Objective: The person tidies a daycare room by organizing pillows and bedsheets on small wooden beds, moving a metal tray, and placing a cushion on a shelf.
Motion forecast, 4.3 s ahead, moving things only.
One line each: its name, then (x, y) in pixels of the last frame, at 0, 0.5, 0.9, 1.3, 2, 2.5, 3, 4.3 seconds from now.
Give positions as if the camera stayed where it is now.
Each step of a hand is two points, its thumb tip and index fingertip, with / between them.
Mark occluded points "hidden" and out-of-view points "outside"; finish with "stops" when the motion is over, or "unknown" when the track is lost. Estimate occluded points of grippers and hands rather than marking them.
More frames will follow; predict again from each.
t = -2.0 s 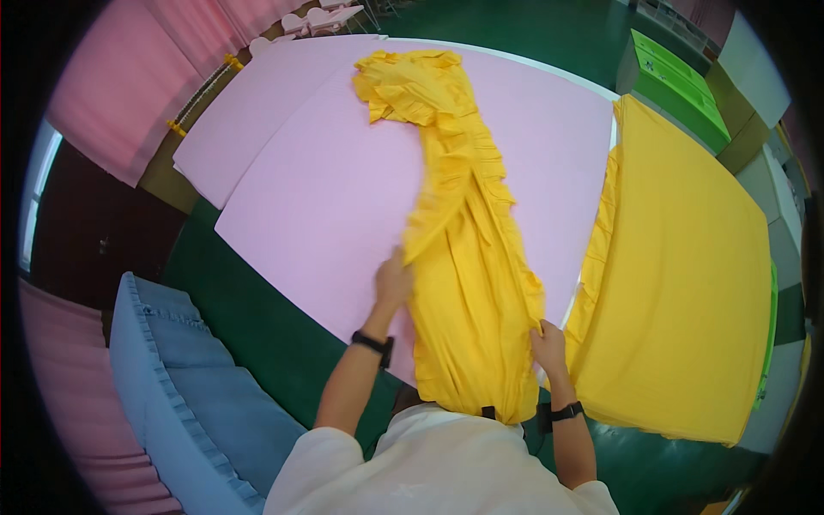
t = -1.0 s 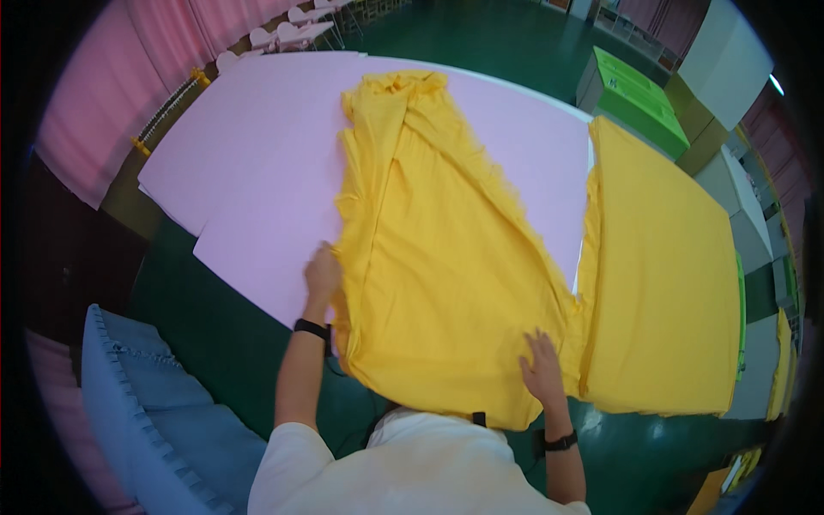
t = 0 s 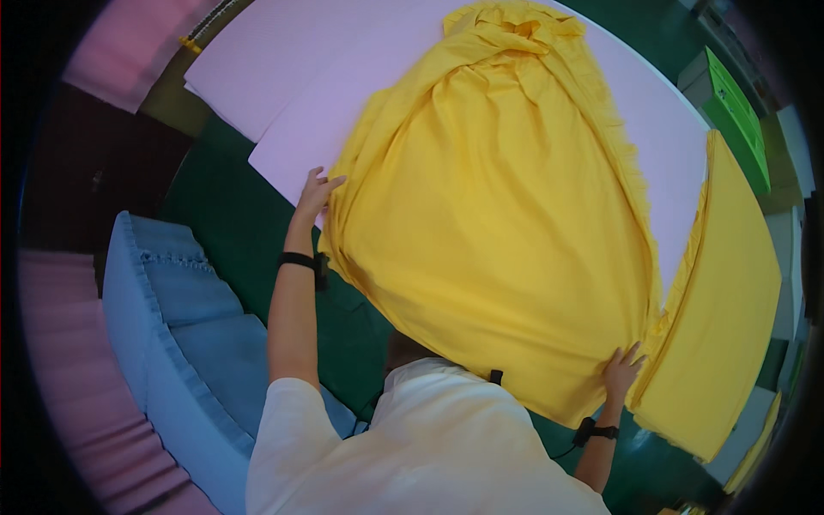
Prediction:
yellow ruffled bedsheet: (496, 206) (456, 177) (428, 164) (398, 139) (398, 154) (401, 140) (421, 153) (584, 217)
pink foam mattress: (322, 122) (322, 122) (322, 122) (322, 122) (389, 27) (382, 23) (370, 15) (478, 82)
left hand: (341, 172)/(322, 166) (277, 163)/(277, 163) (276, 161)/(268, 145) (289, 105)/(296, 103) (266, 159)/(270, 162) (273, 152)/(280, 157) (287, 212)/(299, 213) (455, 75)/(454, 82)
right hand: (620, 349)/(640, 340) (516, 309)/(550, 297) (515, 311)/(547, 303) (372, 274)/(371, 292) (347, 247)/(361, 243) (357, 242)/(381, 241) (372, 235)/(401, 208) (435, 271)/(451, 268)

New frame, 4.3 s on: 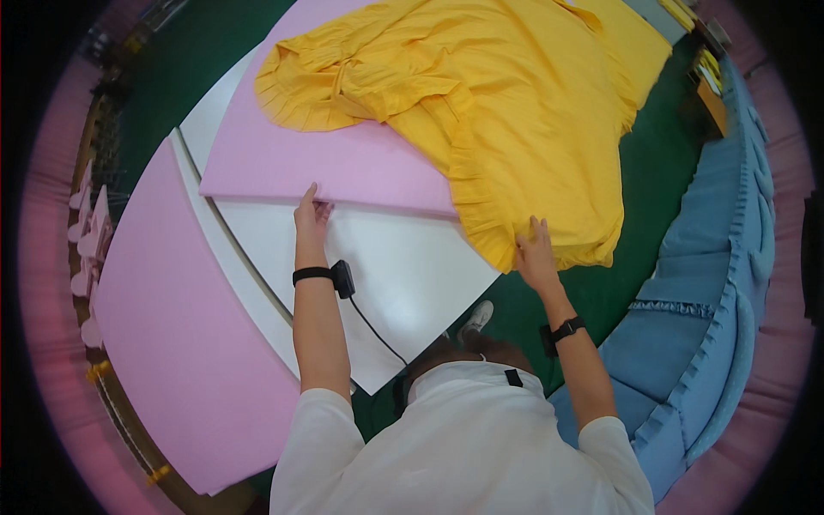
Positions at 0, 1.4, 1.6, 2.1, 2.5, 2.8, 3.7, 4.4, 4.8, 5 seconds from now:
yellow ruffled bedsheet: (515, 103) (548, 165) (531, 177) (493, 169) (487, 163) (464, 179) (451, 193) (460, 195) (477, 201) (475, 214)
pink foam mattress: (328, 161) (286, 245) (286, 245) (286, 245) (286, 245) (286, 245) (293, 296) (278, 159) (293, 163) (293, 165)
left hand: (314, 181)/(318, 187) (438, 202)/(429, 194) (343, 284)/(351, 289) (361, 220)/(362, 223) (346, 207)/(341, 199) (223, 250)/(220, 245) (334, 222)/(343, 216) (338, 322)/(345, 306) (371, 340)/(378, 316) (367, 356)/(371, 334)
right hand: (521, 249)/(521, 234) (512, 323)/(503, 318) (508, 279)/(507, 252) (451, 309)/(438, 291) (454, 303)/(446, 290) (456, 308)/(453, 298) (511, 276)/(504, 286) (594, 252)/(591, 243) (581, 279)/(577, 265) (563, 292)/(556, 276)

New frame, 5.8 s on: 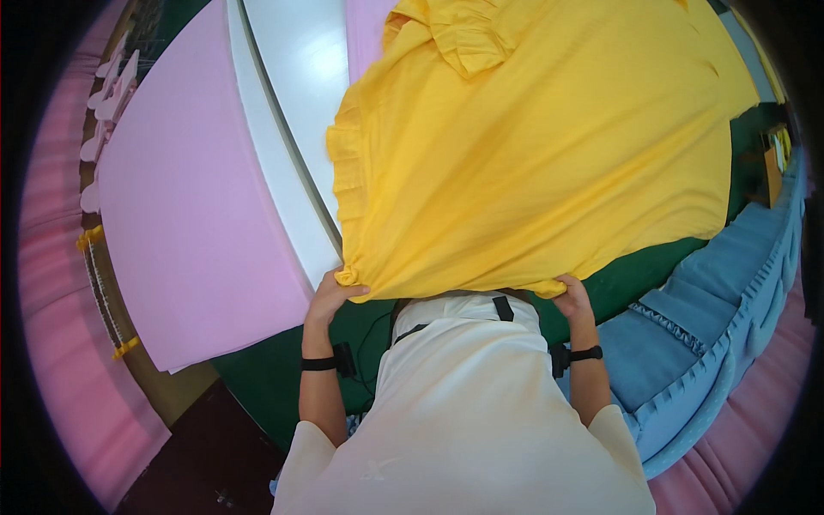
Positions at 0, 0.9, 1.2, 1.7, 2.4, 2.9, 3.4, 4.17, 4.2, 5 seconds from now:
yellow ruffled bedsheet: (534, 142) (554, 129) (562, 114) (563, 127) (600, 121) (604, 87) (607, 58) (570, 56) (570, 56) (564, 138)
pink foam mattress: (364, 32) outside outside outside (404, 92) (401, 69) (403, 68) (459, 208) (455, 209) (326, 210)
left hand: (369, 285)/(365, 263) (386, 157)/(356, 139) (383, 136)/(369, 131) (373, 220)/(374, 206) (543, 257)/(542, 243) (365, 165)/(350, 169) (332, 137)/(331, 144) (420, 339)/(416, 345) (406, 340)/(400, 346) (416, 337)/(393, 339)
right hand: (554, 272)/(548, 260) (582, 258)/(559, 256) (554, 241)/(549, 234) (613, 250)/(629, 227) (700, 169)/(696, 153) (632, 258)/(618, 251) (662, 262)/(658, 254) (666, 174)/(680, 159) (652, 175)/(666, 154) (541, 348)/(535, 345)

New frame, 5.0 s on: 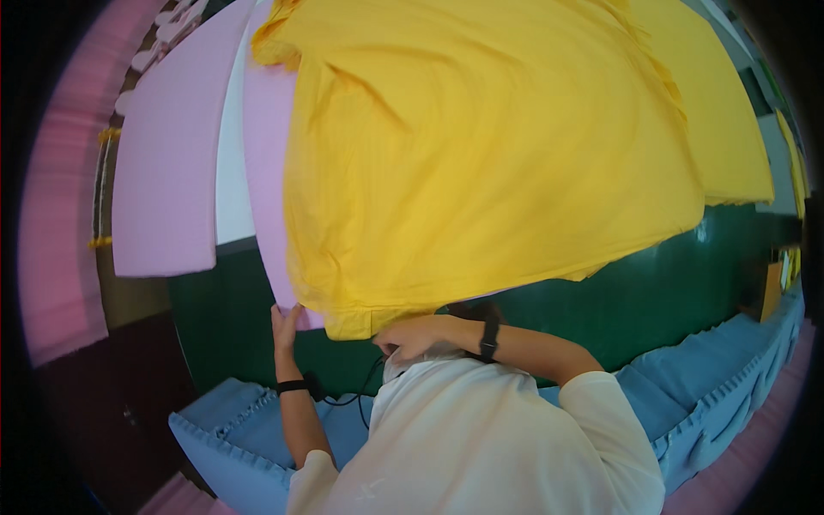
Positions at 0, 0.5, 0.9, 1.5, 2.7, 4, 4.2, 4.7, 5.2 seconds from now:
yellow ruffled bedsheet: (483, 154) (465, 145) (425, 157) (423, 154) (418, 157) (443, 144) (433, 147) (481, 145) (538, 79)
pink foam mattress: (266, 167) (272, 179) (251, 175) (249, 164) (256, 145) (252, 124) (235, 126) (236, 129) (368, 128)
left hand: (298, 300)/(284, 298) (320, 245)/(313, 234) (285, 312)/(294, 304) (269, 268)/(281, 250) (280, 288)/(288, 278) (354, 340)/(367, 327) (349, 346)/(361, 334) (425, 361)/(442, 353) (394, 302)/(395, 294)
right hand: (392, 352)/(390, 348) (493, 279)/(485, 291) (456, 287)/(458, 284) (454, 303)/(451, 289) (442, 305)/(439, 296) (499, 317)/(516, 296) (467, 325)/(485, 299) (594, 303)/(618, 257) (604, 270)/(616, 271)

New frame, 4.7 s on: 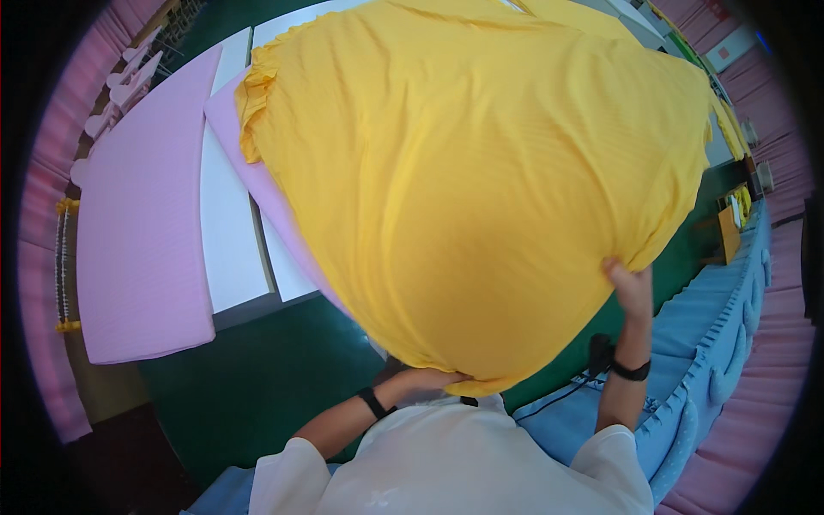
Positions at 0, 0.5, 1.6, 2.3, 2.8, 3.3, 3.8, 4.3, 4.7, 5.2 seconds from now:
yellow ruffled bedsheet: (476, 174) (488, 116) (460, 152) (438, 181) (445, 175) (446, 176) (443, 175) (453, 173) (451, 167) (419, 161)
pink foam mattress: (251, 174) (353, 179) (303, 234) (507, 306) (488, 291) hidden hidden hidden hidden hidden
left hand: (475, 373)/(483, 364) (427, 330)/(422, 324) (322, 157)/(300, 158) (263, 271)/(242, 269) (263, 258)/(257, 259) (263, 283)/(261, 284) (265, 298)/(267, 289) (266, 297)/(261, 285) (294, 247)/(280, 242) (257, 292)/(250, 285)
right hand: (609, 260)/(613, 225) (586, 257)/(595, 256) (545, 279)/(546, 268) (560, 288)/(554, 294) (543, 266)/(540, 279) (538, 296)/(536, 290) (552, 298)/(540, 286) (536, 312)/(532, 303) (566, 294)/(554, 286) (563, 264)/(543, 252)

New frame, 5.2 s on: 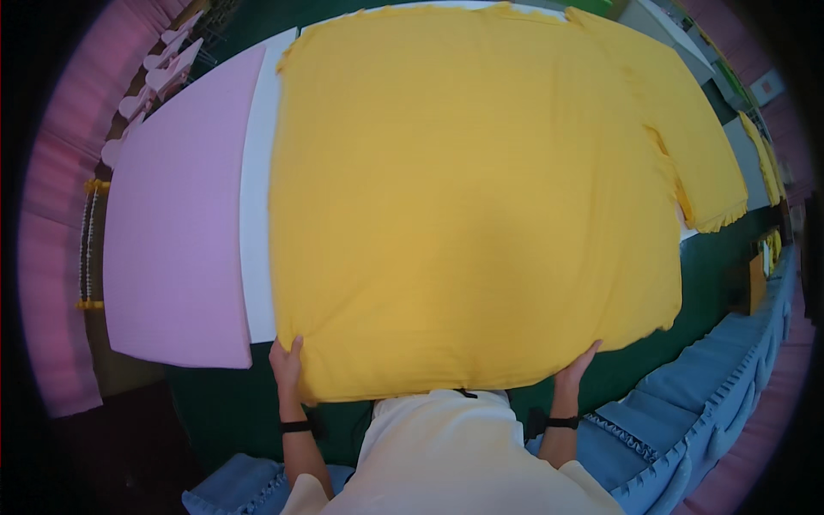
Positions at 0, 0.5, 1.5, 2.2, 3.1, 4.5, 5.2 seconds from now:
yellow ruffled bedsheet: (470, 193) (458, 171) (467, 146) (467, 146) (467, 146) hidden hidden
pink foam mattress: (178, 219) (178, 219) (178, 219) (198, 213) hidden hidden hidden
left hand: (299, 333)/(291, 324) (294, 292)/(288, 281) (280, 318)/(252, 296) (291, 306)/(279, 285) (609, 367)/(616, 357) (727, 301)/(723, 294) (752, 253)/(749, 249)
right hand: (598, 336)/(582, 319) (581, 289)/(570, 280) (522, 285)/(539, 265) (518, 293)/(537, 271) (609, 443)/(605, 442) (739, 343)/(737, 344) (760, 292)/(759, 293)

